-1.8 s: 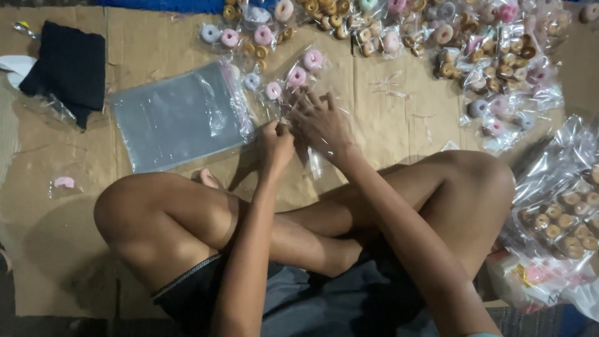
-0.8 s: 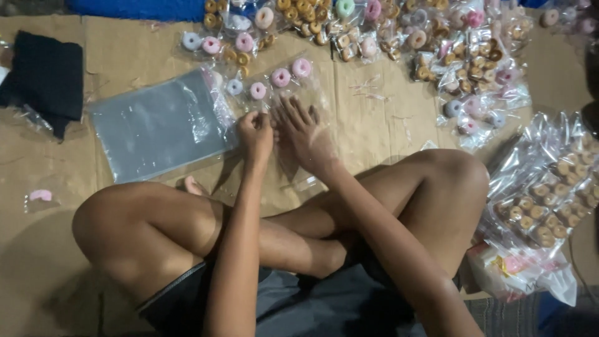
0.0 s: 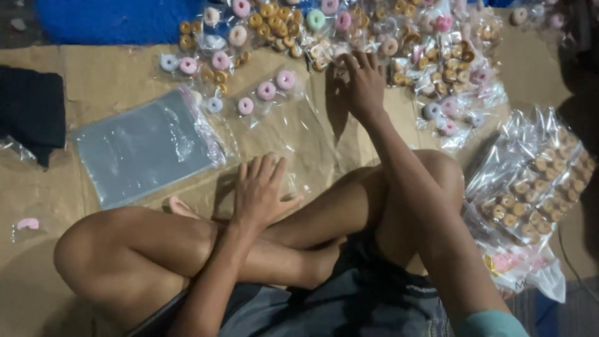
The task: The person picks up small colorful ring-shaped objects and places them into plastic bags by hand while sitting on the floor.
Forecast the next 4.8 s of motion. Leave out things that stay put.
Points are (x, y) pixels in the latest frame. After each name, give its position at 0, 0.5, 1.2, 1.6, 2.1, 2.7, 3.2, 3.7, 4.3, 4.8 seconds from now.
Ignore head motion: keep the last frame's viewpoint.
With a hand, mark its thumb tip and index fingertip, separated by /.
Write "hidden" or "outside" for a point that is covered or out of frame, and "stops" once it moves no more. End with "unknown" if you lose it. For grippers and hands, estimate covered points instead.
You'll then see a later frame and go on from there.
clear plastic bag with pink rings: (279, 138) (286, 136) (286, 143) (287, 143) (288, 145) (288, 141) (288, 141) (287, 142) (293, 146) (298, 138)
wrapped peach ring: (344, 62) (347, 72) (346, 91) (313, 188) (301, 138) (302, 112) (302, 114) (305, 117) stops
wrapped pale blue ring: (431, 110) (431, 110) (431, 110) (431, 110) (431, 110) (431, 110) (431, 110) (431, 110) (431, 110) (395, 129)
left hand: (299, 191)/(283, 156) (303, 178)/(307, 166) (299, 174)/(306, 167) (299, 172)/(300, 168) (301, 170)/(302, 166) (299, 166)/(293, 163) (270, 149)/(267, 149) (268, 146)/(266, 147) (274, 143)/(262, 139) (311, 162)/(293, 143)
right hand: (341, 76)/(341, 55) (353, 90)/(354, 73) (344, 96)/(353, 85) (324, 192)/(327, 179) (315, 175)/(310, 142) (314, 165)/(300, 120) (295, 149)/(290, 122) (302, 163)/(296, 127) (421, 161)/(425, 149) (441, 113)/(444, 104)

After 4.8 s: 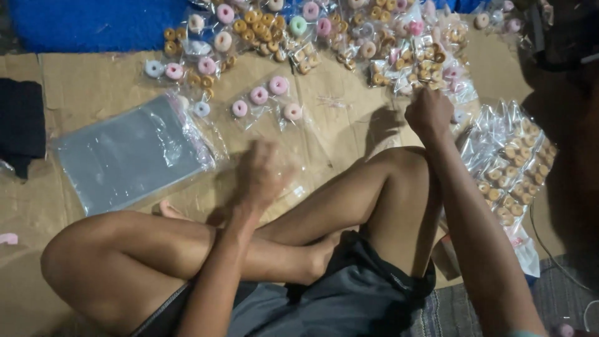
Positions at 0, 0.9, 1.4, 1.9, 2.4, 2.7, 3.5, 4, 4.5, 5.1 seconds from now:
clear plastic bag with pink rings: (279, 139) (268, 145) (267, 141) (268, 139) (266, 136) (268, 137) (263, 135) stops
wrapped peach ring: (293, 112) (293, 112) (293, 112) (293, 112) (273, 115) (280, 116) (269, 118) (269, 118) (269, 118) (279, 113)
wrapped pale blue ring: (374, 130) (308, 164) (280, 161) (269, 145) (266, 141) (270, 141) hidden hidden (259, 127) (250, 121)
left hand: (294, 162)/(275, 144) (288, 166)/(287, 169) (254, 151)/(244, 149) (258, 160)/(255, 158) (253, 158)/(251, 154) (254, 158)/(253, 155) (250, 155)/(248, 152) (247, 153)/(246, 150) (251, 156)/(250, 154) (252, 157)/(251, 154)
right hand: (414, 110)/(416, 102) (313, 174)/(309, 158) (293, 193)/(288, 180) (290, 174)/(264, 147) (277, 162)/(271, 129) (280, 163)/(282, 127) (273, 159)/(256, 132) (255, 152)/(246, 128) (269, 154)/(253, 123) (268, 159)/(262, 122)

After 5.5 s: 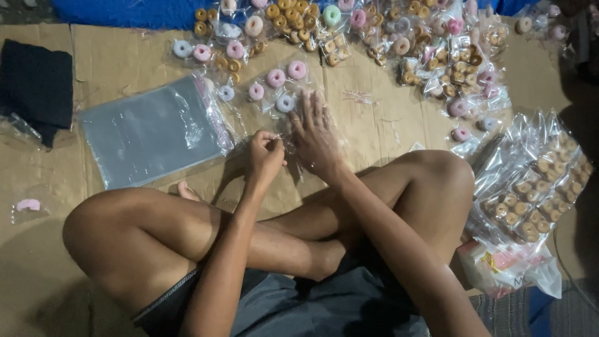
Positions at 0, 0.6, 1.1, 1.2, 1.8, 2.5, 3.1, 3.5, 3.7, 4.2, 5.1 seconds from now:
clear plastic bag with pink rings: (291, 122) (292, 122) (294, 122) (294, 122) (293, 123) (297, 123) (306, 124) (319, 114) (314, 118) (310, 129) (302, 127)
wrapped pale blue ring: (285, 103) (285, 103) (285, 103) (285, 103) (282, 108) (294, 103) (301, 104) stops
wrapped pale blue ring: (230, 30) (230, 30) (230, 30) (230, 30) (230, 30) (230, 30) (230, 30) (250, 51) (263, 64) (377, 129) (302, 129)
left hand: (277, 142)/(276, 139) (278, 141)/(276, 137) (280, 142)/(278, 140) (280, 142)/(278, 140) (280, 141)/(278, 140) (279, 140)/(278, 138) (254, 89)/(252, 80) (233, 28)/(236, 17) (252, 64)/(253, 78) (335, 178)/(326, 149) (318, 156)/(325, 150)
right hand: (294, 142)/(289, 110) (292, 134)/(308, 101) (299, 150)/(295, 108) (296, 151)/(290, 113) (293, 148)/(287, 120) (293, 142)/(289, 107) (338, 173)/(342, 180) (333, 160)/(336, 164) (330, 154)/(331, 141) (370, 146)/(373, 139) (311, 142)/(306, 152)

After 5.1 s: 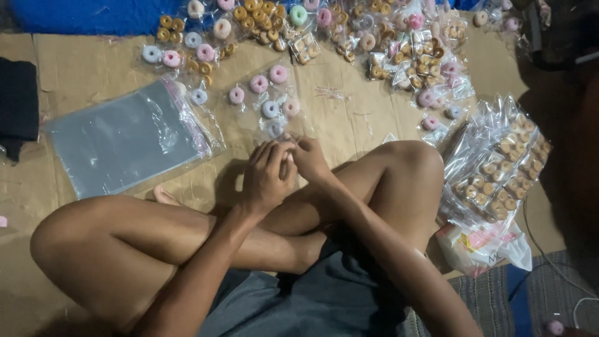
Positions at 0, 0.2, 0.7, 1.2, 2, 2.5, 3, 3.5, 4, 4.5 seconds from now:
clear plastic bag with pink rings: (273, 126) (269, 123) (257, 126) (258, 127) (257, 127) (258, 128) (261, 128) (261, 129) (265, 134) (261, 130)
wrapped pale blue ring: (275, 129) (271, 130) (244, 123) hidden hidden hidden (261, 136) (260, 134) (256, 133) (252, 132)
left hand: (289, 154)/(295, 148) (283, 151)/(289, 145) (290, 151)/(292, 142) (257, 148)/(254, 128) (257, 146)/(251, 127) (257, 143)/(251, 124) (257, 144)/(254, 124) (258, 148)/(257, 124) (259, 154)/(258, 124) (283, 181)/(282, 143)
right hand: (285, 142)/(281, 152) (277, 140)/(273, 143) (259, 127)/(257, 118) (264, 147)/(248, 113) (267, 148)/(257, 113) (259, 132)/(260, 122) (262, 133)/(262, 131) (276, 137)/(281, 133) (397, 155)/(412, 140) (326, 189)/(340, 190)

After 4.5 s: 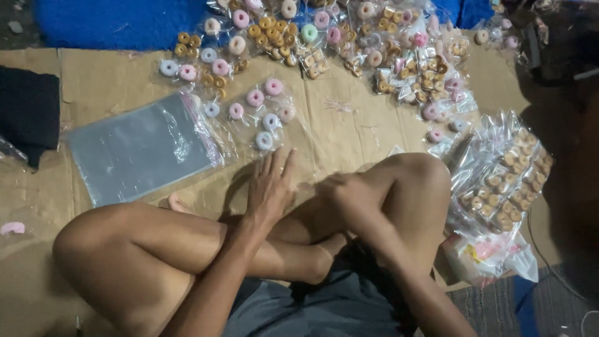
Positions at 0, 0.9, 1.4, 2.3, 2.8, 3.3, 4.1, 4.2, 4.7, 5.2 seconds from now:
clear plastic bag with pink rings: (273, 139) (273, 134) (273, 136) (269, 133) (268, 129) (268, 128) (265, 123) (268, 121) (272, 119) (279, 131)
wrapped peach ring: (286, 112) (286, 112) (286, 112) (286, 112) (286, 112) (287, 106) (282, 104) (287, 102) (292, 104) (300, 106)
wrapped pale blue ring: (265, 140) (264, 138) (264, 136) (250, 131) (249, 125) (249, 125) (249, 119) stops
left hand: (293, 187)/(293, 151) (283, 186)/(272, 153) (282, 171)/(269, 144) (278, 162)/(259, 145) (265, 148)/(253, 135) (270, 150)/(254, 132) (269, 150)/(253, 140) (266, 148)/(251, 136) (268, 145)/(257, 138) (277, 148)/(266, 135)
right hand: (338, 193)/(351, 195) (285, 159)/(284, 157) (289, 165)/(284, 151) (269, 165)/(259, 141) (265, 157)/(261, 125) (272, 151)/(283, 124) (266, 158)/(254, 140) (265, 160)/(252, 141) (262, 161)/(255, 126) (296, 215)/(292, 188)

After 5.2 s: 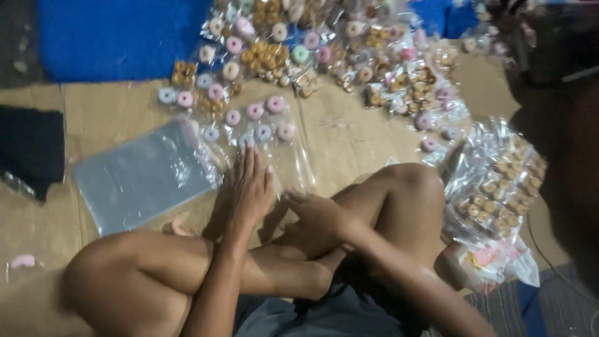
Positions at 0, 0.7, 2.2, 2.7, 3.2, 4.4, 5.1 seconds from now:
clear plastic bag with pink rings: (269, 153) (279, 142) (279, 142) (279, 142) (279, 142) (259, 138) (267, 137)
wrapped peach ring: (365, 74) (365, 74) (365, 74) (365, 74) hidden hidden (286, 134)
left hand: (269, 167)/(258, 153) (289, 169)/(276, 153) unknown
right hand: (293, 231)/(287, 204) (357, 126)/(363, 120) (385, 48)/(386, 40) (373, 63)/(376, 54) (368, 64)/(364, 67) (298, 178)/(293, 162) (298, 198)/(288, 155)

